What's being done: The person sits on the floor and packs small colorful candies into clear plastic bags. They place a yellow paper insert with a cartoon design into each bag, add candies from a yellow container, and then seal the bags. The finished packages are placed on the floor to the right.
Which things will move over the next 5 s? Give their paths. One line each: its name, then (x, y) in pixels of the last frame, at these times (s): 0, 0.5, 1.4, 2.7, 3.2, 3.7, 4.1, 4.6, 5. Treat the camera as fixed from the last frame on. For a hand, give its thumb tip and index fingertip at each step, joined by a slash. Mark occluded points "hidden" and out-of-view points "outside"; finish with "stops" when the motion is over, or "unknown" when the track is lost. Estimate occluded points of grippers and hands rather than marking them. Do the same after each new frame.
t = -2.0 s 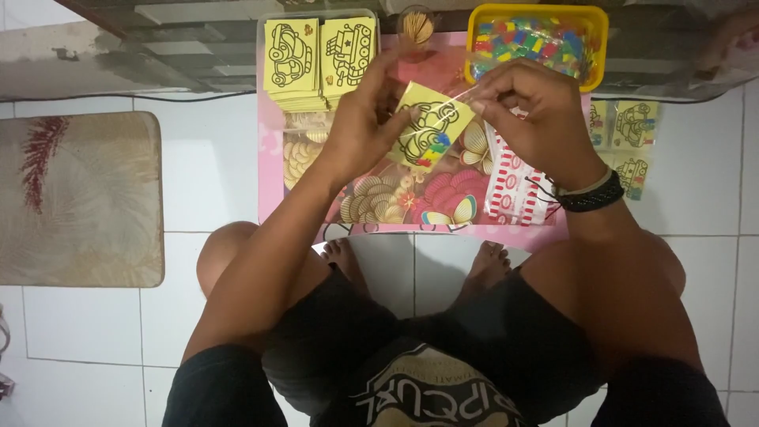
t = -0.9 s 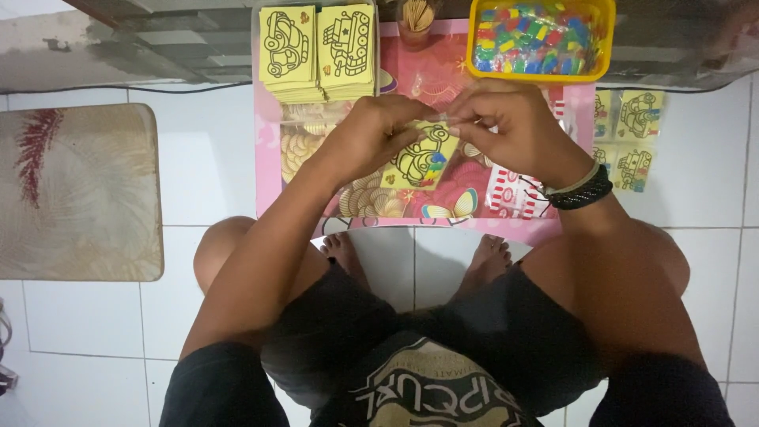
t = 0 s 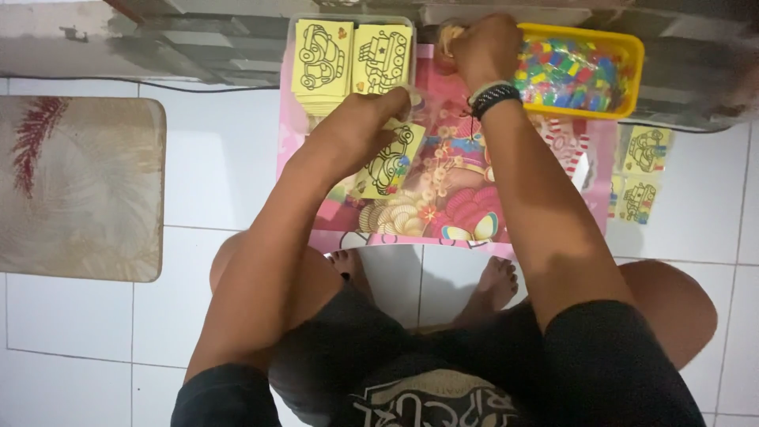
yellow car card in clear bag with candies: (391, 159) (374, 146) (414, 168) (460, 183) (453, 188) (451, 195) (451, 192) (457, 187) (471, 186)
wooden toothpick: hidden hidden (529, 90) hidden hidden hidden (504, 165) (512, 174) (523, 167)
left hand: (385, 138)/(392, 116) (366, 124)/(374, 104) (417, 143)/(423, 126) (458, 167)/(465, 160) (467, 173)/(463, 171) (479, 177)/(472, 174) (479, 167)/(477, 165) (488, 162)/(484, 156) (491, 151)/(488, 143)
right hand: (464, 45)/(463, 52) (437, 57)/(452, 59) (532, 76)/(529, 81) (499, 150)/(499, 149) (482, 158)/(485, 164) (473, 171)/(479, 178) (475, 168)/(469, 166) (480, 182)/(481, 174) (490, 169)/(493, 160)

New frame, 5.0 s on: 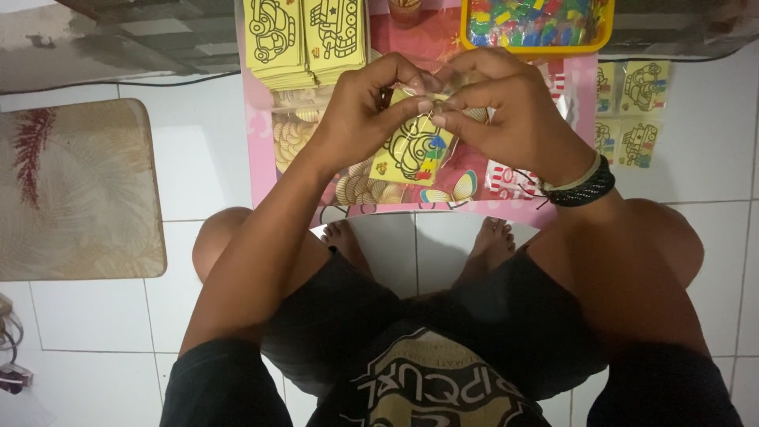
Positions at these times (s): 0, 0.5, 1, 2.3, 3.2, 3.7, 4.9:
yellow car card in clear bag with candies: (415, 140) (419, 91) (399, 60) (374, 50) (416, 104) (409, 116) (416, 114)
left hand: (430, 100)/(424, 92) (412, 74)/outside (393, 48)/(364, 26) (398, 54)/(346, 61) (422, 76)/(420, 66) (407, 72)/(407, 69) (417, 73)/(414, 68)
right hand: (433, 119)/(436, 110) (463, 69)/outside (445, 71)/(450, 106) (430, 102)/(442, 94) (458, 59)/(458, 72) (441, 80)/(441, 67) (442, 74)/(442, 79)

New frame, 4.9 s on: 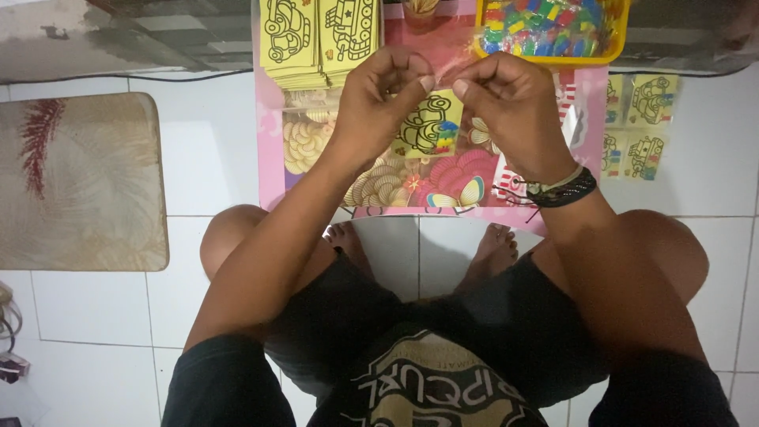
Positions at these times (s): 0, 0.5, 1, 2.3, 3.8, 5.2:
yellow car card in clear bag with candies: (428, 121) (430, 124) (438, 115) (424, 113) (544, 93) (659, 113)
left hand: (431, 80)/(428, 76) (436, 84)/(423, 67) (419, 70)/(405, 45) (417, 91)/(418, 62) (508, 49)/(498, 51) (448, 150)/(472, 136)
right hand: (455, 83)/(455, 88) (451, 83)/(453, 85) (487, 60)/(489, 83) (461, 86)/(458, 64) (564, 59)/(576, 71) (674, 112)/(673, 112)

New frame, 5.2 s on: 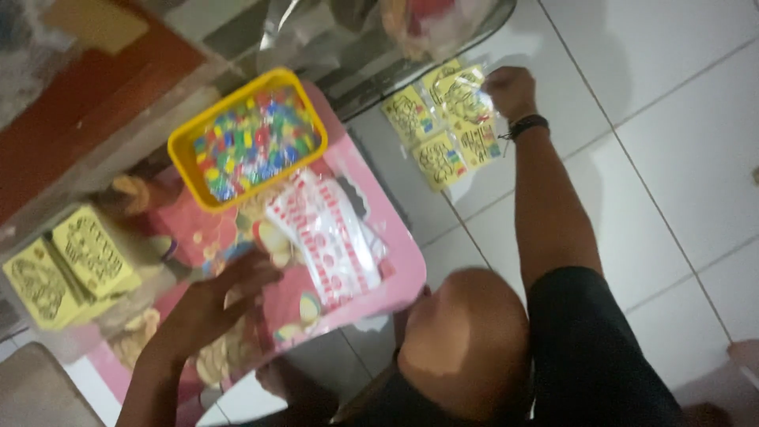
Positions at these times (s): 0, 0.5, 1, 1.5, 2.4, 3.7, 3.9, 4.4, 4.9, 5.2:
yellow car card in clear bag with candies: (467, 97) (449, 100) (444, 93) (441, 88) (449, 91) stops
red-and-white striped pack of plastic bags: (324, 237) (324, 237) (324, 237) (324, 237) (324, 237) (290, 270) (297, 269) (299, 273) (324, 249) (289, 294)
empty clear plastic bag: hidden hidden hidden hidden hidden hidden hidden (296, 202) (266, 198) (241, 195)
left hand: (256, 297)/(276, 264) (242, 303)/(253, 263) (238, 298)/(249, 261) (239, 294)/(248, 257) (239, 281)/(256, 242) (269, 222)/(284, 218) (276, 245)/(276, 236) (282, 238)/(274, 200) (303, 222)/(293, 185) (268, 266)/(253, 207)
right hand: (482, 85)/(481, 86) (470, 82)/(485, 59) (427, 103)/(445, 85) (420, 97)/(438, 83) (466, 134)/(463, 143) (281, 213)/(283, 210) (308, 210)/(326, 210) (299, 189)/(302, 193) unknown

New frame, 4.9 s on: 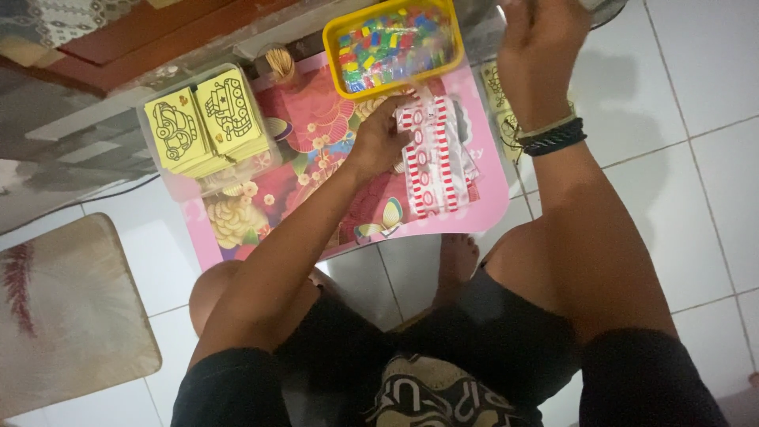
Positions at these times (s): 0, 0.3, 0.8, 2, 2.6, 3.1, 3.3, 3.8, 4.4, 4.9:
empty clear plastic bag: (424, 76) (423, 55) (292, 104) (292, 136) (309, 174) (310, 182) (305, 188) (290, 196) (330, 180) (323, 203)
left hand: (412, 133)/(413, 97) (409, 133)/(394, 93) (251, 102)/(257, 85) (262, 135)/(272, 131) (321, 186)/(299, 132) (312, 171)/(314, 148) (313, 172)/(307, 150) (308, 178)/(277, 113) (333, 193)/(335, 149) (317, 216)/(325, 208)

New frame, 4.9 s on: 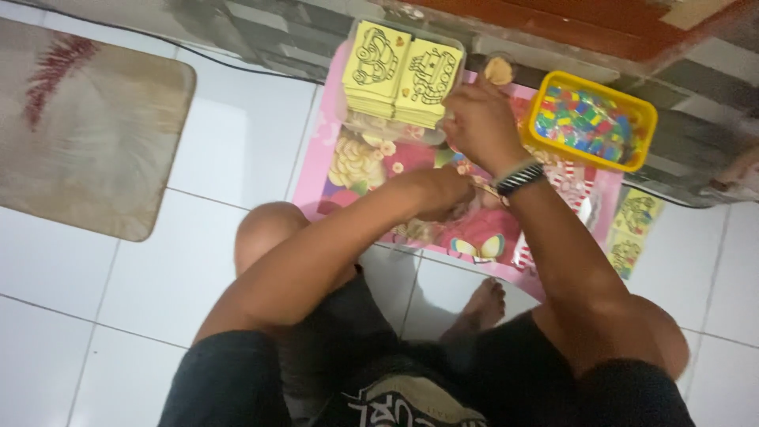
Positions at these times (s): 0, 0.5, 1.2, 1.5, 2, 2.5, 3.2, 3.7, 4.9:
empty clear plastic bag: (457, 206) (452, 202) (455, 178) (486, 155) (512, 175) (474, 180) (460, 160) (504, 188) (496, 189)
yellow tank card: (429, 76) (430, 74) (484, 86) (613, 83) (586, 101) (541, 143) (510, 141) (545, 161) (619, 121)
left hand: (445, 213)/(453, 211) (443, 197)/(443, 204) (486, 147)/(481, 159) (484, 126)/(487, 124) (522, 131)/(520, 125) (497, 149)/(486, 148) (484, 115)/(469, 108) (527, 136)/(517, 141) (503, 156)/(514, 151)
right hand: (440, 124)/(443, 108) (439, 106)/(451, 104) (508, 80)/(516, 69) (581, 125)/(620, 90) (558, 140)/(560, 130) (561, 144)/(597, 92) (524, 175)/(535, 167) (570, 178)/(558, 182) (643, 142)/(653, 131)

